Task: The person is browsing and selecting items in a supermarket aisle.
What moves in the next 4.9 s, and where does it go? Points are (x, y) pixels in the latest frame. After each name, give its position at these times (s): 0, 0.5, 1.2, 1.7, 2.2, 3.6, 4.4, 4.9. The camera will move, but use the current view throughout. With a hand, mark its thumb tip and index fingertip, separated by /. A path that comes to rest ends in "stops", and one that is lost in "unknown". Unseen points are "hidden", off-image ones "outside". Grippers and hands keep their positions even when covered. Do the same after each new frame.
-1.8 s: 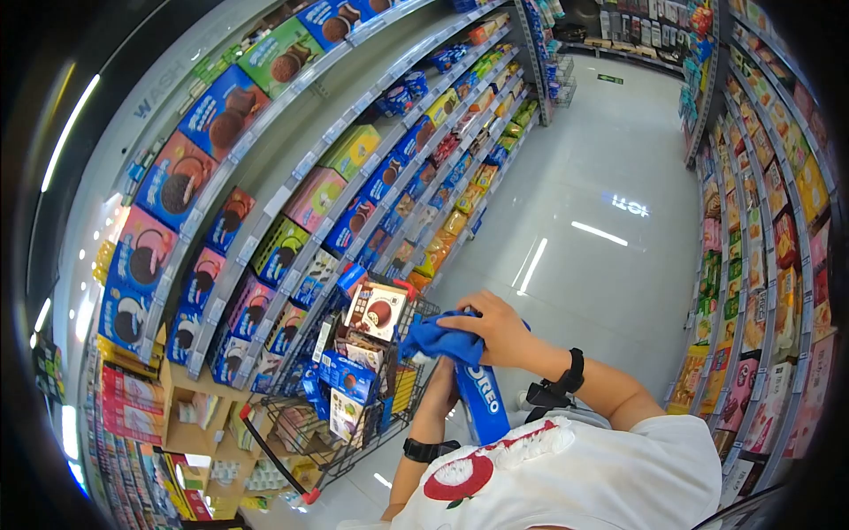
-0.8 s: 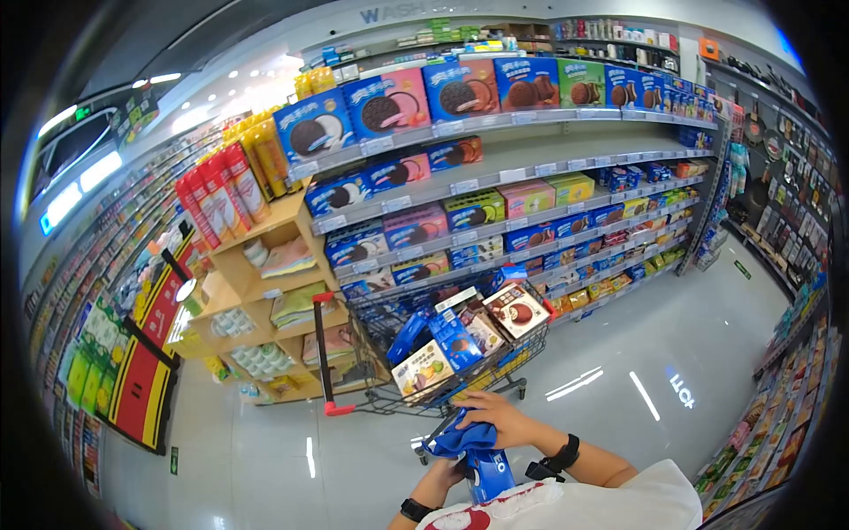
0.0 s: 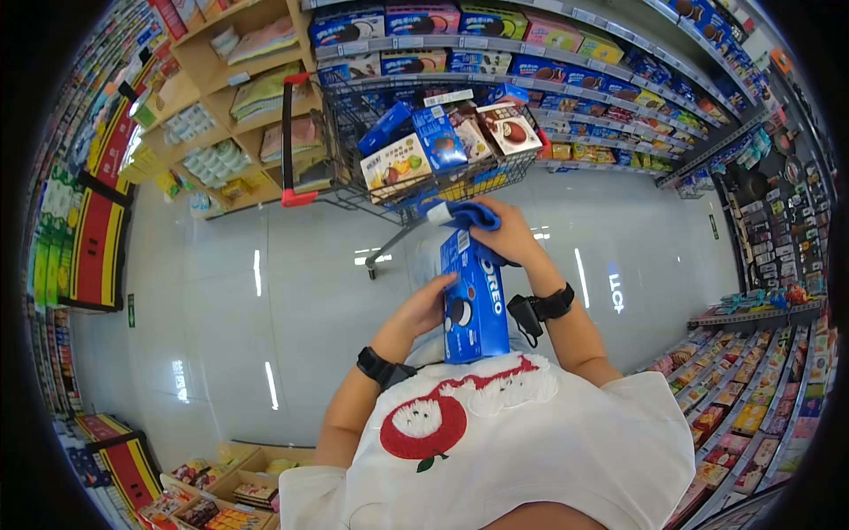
blue Oreo box: (474, 297) (493, 304) (540, 297) (615, 266) (668, 252) (657, 211) (683, 224) (686, 224)
blue cleaning cloth: (467, 216) (497, 229) (584, 240) (624, 233) (686, 215) (687, 201) (667, 253) (682, 240)
left hand: (454, 274)/(470, 278) (474, 276)/(481, 277) (549, 290)/(533, 263) (626, 264)/(607, 245) (679, 253)/(662, 231) (658, 191)/(659, 196) (688, 235)/(677, 189) (691, 228)/(680, 195)
right hand: (473, 230)/(471, 203) (505, 243)/(506, 222) (581, 238)/(575, 219) (626, 224)/(613, 226) (690, 216)/(680, 205) (681, 224)/(696, 192) (674, 213)/(655, 208) (689, 212)/(674, 211)

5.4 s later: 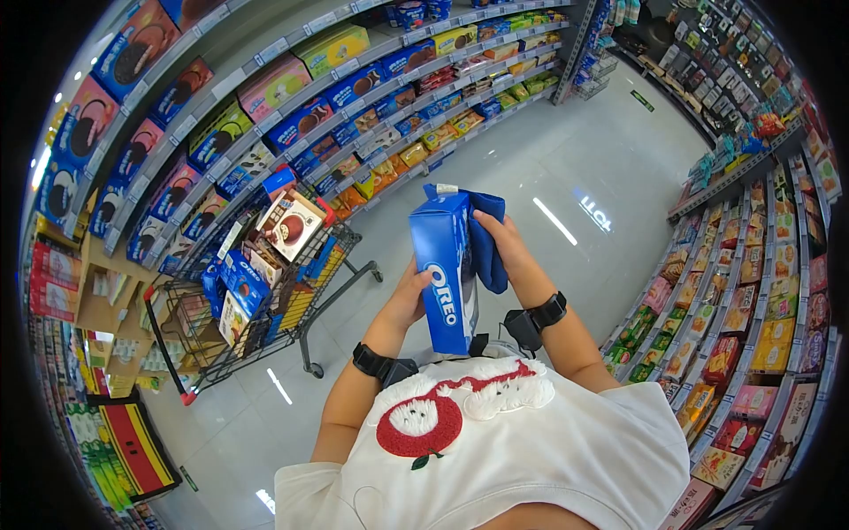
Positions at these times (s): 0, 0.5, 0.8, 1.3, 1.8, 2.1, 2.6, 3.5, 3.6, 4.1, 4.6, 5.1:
blue Oreo box: (444, 273) (438, 273) (431, 269) (440, 280) (441, 279) (439, 264) (419, 261) (379, 254) (375, 253) (410, 218) (406, 230) (397, 223)
blue cleaning cloth: (487, 238) (483, 258) (485, 266) (486, 257) (486, 261) (490, 253) (484, 271) (478, 291) stops
left hand: (429, 270)/(439, 243) (422, 264)/(430, 237) (403, 245)/(433, 240) (423, 261)/(421, 237) (422, 263)/(439, 254) (409, 263)/(440, 252) unknown
right hand: (478, 211)/(466, 211) (464, 234)/(458, 238) (461, 246)/(457, 245) (470, 229)/(462, 231) (468, 235)/(462, 234) (471, 231)/(467, 227) (458, 258)/(460, 239) (447, 280)/(439, 270) (448, 274)/(439, 266) (467, 247)/(438, 242) (464, 254)/(433, 249) (460, 249)/(428, 245)

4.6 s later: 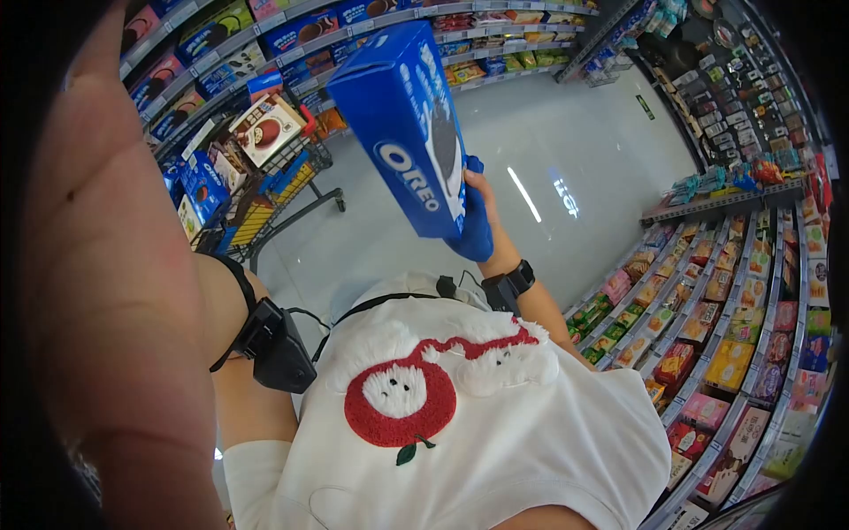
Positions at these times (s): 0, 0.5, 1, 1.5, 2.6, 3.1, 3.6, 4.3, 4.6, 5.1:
blue Oreo box: (409, 132) (402, 121) (323, 129) (186, 164) (200, 213) (227, 203) (226, 219) (225, 221) (207, 232) (239, 267)
blue cleaning cloth: (474, 219) (471, 215) (417, 212) (296, 256) (282, 280) (303, 273) (272, 298) (225, 214) (241, 226) (277, 185)
right hand: (468, 171)/(432, 162) (467, 164)/(429, 154) (411, 158)/(368, 155) (283, 204)/(269, 210) (256, 229)/(245, 239) (270, 227)/(276, 229) (244, 231)/(256, 205) (205, 261)/(229, 175) (219, 246)/(240, 177) (263, 189)/(280, 151)

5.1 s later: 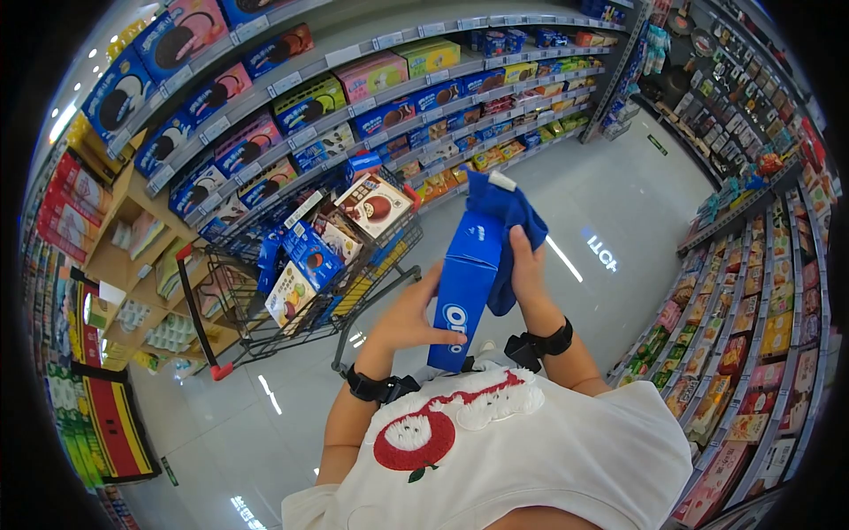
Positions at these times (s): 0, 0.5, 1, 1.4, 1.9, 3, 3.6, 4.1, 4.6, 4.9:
blue Oreo box: (466, 291) (446, 320) (395, 344) (354, 374) (354, 377) (322, 370) (233, 361) (230, 349) (268, 295) (306, 241)
blue cleaning cloth: (508, 228) (448, 252) (409, 289) (375, 291) (378, 300) (336, 330) (297, 357) (325, 351) (337, 290) (351, 236)
left hand: (462, 341)/(456, 265) (449, 349)/(453, 298) (404, 386)/(403, 334) (364, 415)/(360, 351) (360, 417)/(367, 370) (307, 376)/(304, 355) (246, 385)/(224, 361) (232, 371)/(231, 350) (265, 304)/(259, 293) (299, 247)/(307, 243)
right hand: (504, 229)/(501, 206) (448, 267)/(457, 244) (384, 276)/(389, 259) (366, 258)/(355, 262) (388, 274)/(357, 285) (326, 331)/(324, 330) (289, 369)/(285, 333) (307, 340)/(307, 326) (328, 280)/(329, 277) (334, 230)/(337, 232)

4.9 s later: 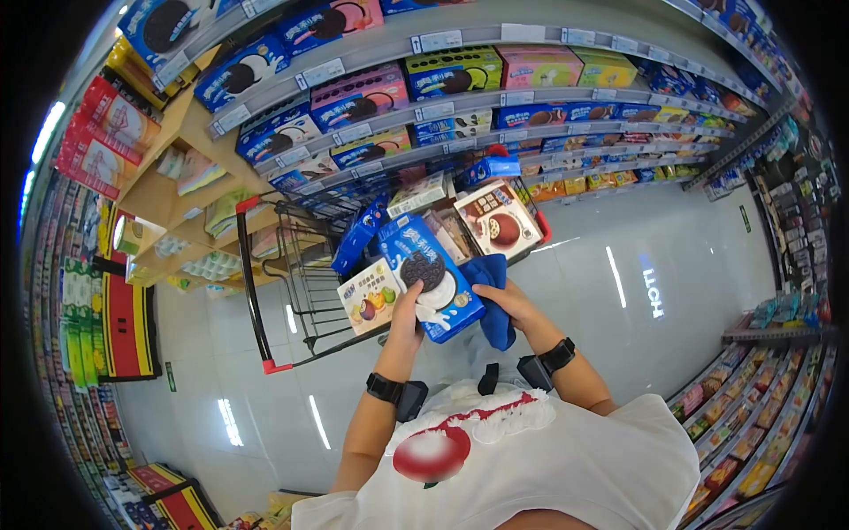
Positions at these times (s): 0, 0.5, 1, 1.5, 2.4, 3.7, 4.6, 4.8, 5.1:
blue Oreo box: (430, 277) (455, 245) (452, 243) (446, 238) stops
blue cleaning cloth: (491, 294) (505, 249) (498, 256) (487, 249) (312, 107) (270, 63) (271, 49) (278, 58) (327, 75)
blue Oreo box: (241, 74) (241, 74) (241, 74) (241, 74) (241, 74) (238, 80) (238, 65) (239, 72) (257, 92)
left hand: (420, 284)/(427, 274) (451, 249)/(451, 250) (452, 247)/(439, 274) (440, 267)/(436, 272) (232, 156)/(247, 150) (205, 93)/(206, 100) (208, 102)/(195, 97) (207, 122)/(185, 111) (218, 154)/(176, 127)
right hand: (475, 285)/(470, 275) (489, 252)/(481, 246) (476, 251)/(474, 246) (465, 246)/(472, 228) (301, 115)/(303, 106) (259, 65)/(263, 49) (259, 49)/(275, 9) (266, 56)/(283, 13) (318, 62)/(328, 41)

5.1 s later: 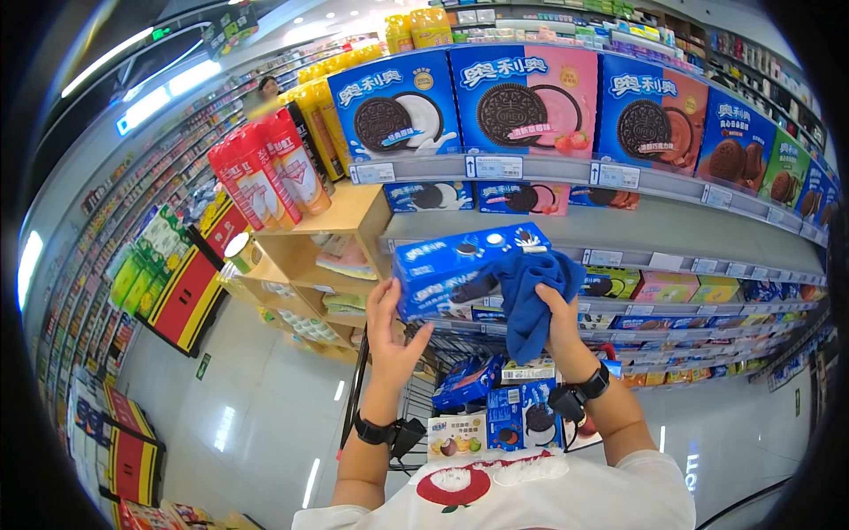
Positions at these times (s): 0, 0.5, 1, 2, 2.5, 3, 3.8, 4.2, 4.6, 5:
blue cleaning cloth: (535, 297) (555, 393) (573, 462) outside outside (302, 467) (254, 393) (251, 406) stops
blue Oreo box: (467, 272) (529, 380) (569, 427) outside outside (312, 494) (237, 419) (234, 420) (239, 425) (248, 440)
left hand: (429, 325)/(398, 280) (546, 427)/(553, 369) (588, 464)/(567, 403) outside/(411, 522) outside/(371, 529) (289, 472)/(298, 458) (225, 402)/(234, 381) (220, 397)/(237, 385) (224, 405)/(245, 398) (231, 422)/(251, 410)
right hand: (535, 287)/(540, 259) (561, 368)/(538, 368) (573, 409)/(553, 410) outside/(434, 522) outside/(371, 522) (297, 461)/(295, 449) (251, 380)/(249, 385) (247, 386)/(248, 392) (243, 391)/(249, 398) (240, 398)/(249, 396)

